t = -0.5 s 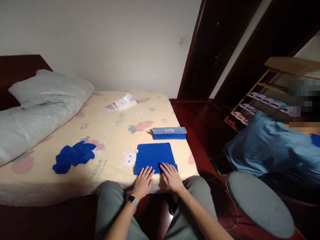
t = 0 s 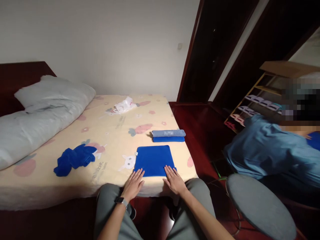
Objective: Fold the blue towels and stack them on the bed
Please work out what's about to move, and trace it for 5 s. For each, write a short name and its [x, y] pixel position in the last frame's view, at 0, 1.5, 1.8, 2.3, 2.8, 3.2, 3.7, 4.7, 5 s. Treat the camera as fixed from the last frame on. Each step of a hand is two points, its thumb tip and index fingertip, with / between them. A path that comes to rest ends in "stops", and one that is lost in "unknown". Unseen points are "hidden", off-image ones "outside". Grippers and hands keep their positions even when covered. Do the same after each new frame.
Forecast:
left hand: [144, 182]/[146, 171] [135, 180]/[141, 175] [136, 180]/[138, 173] [136, 172]/[135, 165] [138, 173]/[139, 165] [155, 181]/[156, 170] [138, 180]/[141, 170] [136, 163]/[136, 159] [136, 163]/[136, 158]
right hand: [164, 179]/[164, 167] [177, 178]/[171, 172] [178, 177]/[172, 170] [176, 167]/[174, 167] [176, 165]/[176, 162] [162, 180]/[159, 168] [173, 175]/[168, 166] [174, 160]/[172, 161] [175, 160]/[174, 157]

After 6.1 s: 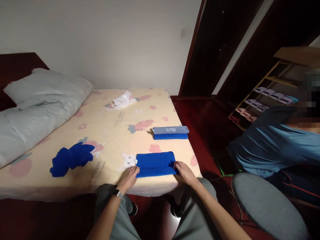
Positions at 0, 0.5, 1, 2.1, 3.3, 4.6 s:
left hand: [134, 176]/[141, 172] [138, 178]/[141, 168] [138, 152]/[137, 151] [133, 176]/[138, 174] [132, 171]/[133, 167] [133, 173]/[132, 170]
right hand: [177, 173]/[173, 169] [177, 179]/[173, 168] [175, 158]/[174, 155] [178, 172]/[172, 169] [176, 167]/[175, 164] [177, 168]/[178, 169]

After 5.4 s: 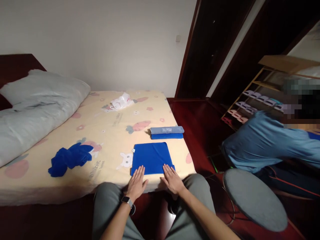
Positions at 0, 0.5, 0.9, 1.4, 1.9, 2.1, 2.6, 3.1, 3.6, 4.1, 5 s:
left hand: [147, 180]/[146, 168] [132, 177]/[133, 167] [132, 174]/[135, 167] [135, 167]/[133, 160] [133, 164]/[133, 158] [134, 164]/[135, 156] [149, 166]/[151, 157] [145, 168]/[146, 158] [148, 167]/[148, 157] [144, 170]/[145, 159] [133, 162]/[136, 157]
right hand: [162, 178]/[162, 167] [172, 174]/[168, 166] [174, 170]/[170, 164] [172, 160]/[170, 160] [171, 158]/[170, 160] [171, 158]/[171, 160] [162, 166]/[161, 156] [161, 168]/[161, 157] [157, 167]/[159, 156] [158, 168]/[157, 158] [170, 158]/[169, 153]

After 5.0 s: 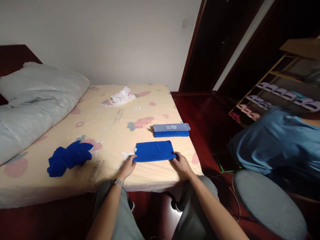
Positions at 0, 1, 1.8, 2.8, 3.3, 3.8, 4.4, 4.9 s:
blue towel with white tag: [154, 151] [154, 149] [154, 147] [154, 147] [154, 147] [154, 144] stops
left hand: [135, 162]/[137, 157] [137, 154]/[135, 149] [149, 155]/[151, 147] [150, 156]/[152, 147] [138, 156]/[142, 147] [137, 144]/[137, 145] [139, 143]/[138, 138] [150, 146]/[151, 138]
right hand: [175, 158]/[173, 153] [174, 151]/[173, 148] [164, 154]/[162, 145] [159, 155]/[157, 148] [171, 155]/[166, 146] [172, 144]/[171, 142] [172, 139]/[172, 136] [158, 146]/[156, 138]

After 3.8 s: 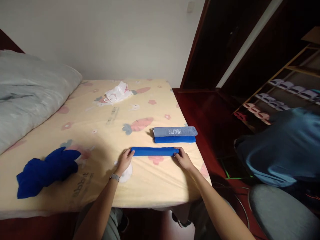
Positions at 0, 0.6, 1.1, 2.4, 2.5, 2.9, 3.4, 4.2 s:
blue towel with white tag: [154, 151] [153, 148] [153, 149] [176, 136] [177, 136] [176, 140] [175, 142] [174, 144]
left hand: [133, 151]/[133, 152] [135, 151]/[134, 145] [148, 154]/[150, 144] [154, 142]/[160, 138] [158, 141]/[163, 138] [157, 146]/[162, 140] [156, 153]/[157, 144] [154, 146]/[151, 145]
right hand: [175, 152]/[175, 149] [175, 146]/[176, 141] [158, 154]/[156, 144] [199, 139]/[195, 130] [200, 139]/[195, 130] [193, 146]/[195, 135] [189, 146]/[192, 137] [198, 145]/[198, 138]

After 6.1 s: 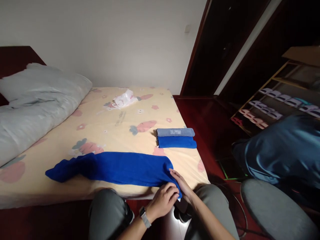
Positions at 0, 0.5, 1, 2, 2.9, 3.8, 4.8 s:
long blue towel: [131, 169] [150, 173] [153, 172] [150, 172] [152, 169] [154, 173] [152, 173]
left hand: [177, 195]/[181, 196] [153, 175]/[155, 172] [109, 166]/[104, 164] [103, 157]/[99, 158] [111, 166]/[108, 171] [112, 151]/[109, 154] [109, 157]/[105, 159]
right hand: [171, 171]/[168, 168] [199, 164]/[195, 158] [195, 159]/[197, 151] [193, 158]/[194, 151] [192, 160]/[197, 158] [194, 150]/[194, 155] [196, 156]/[198, 157]

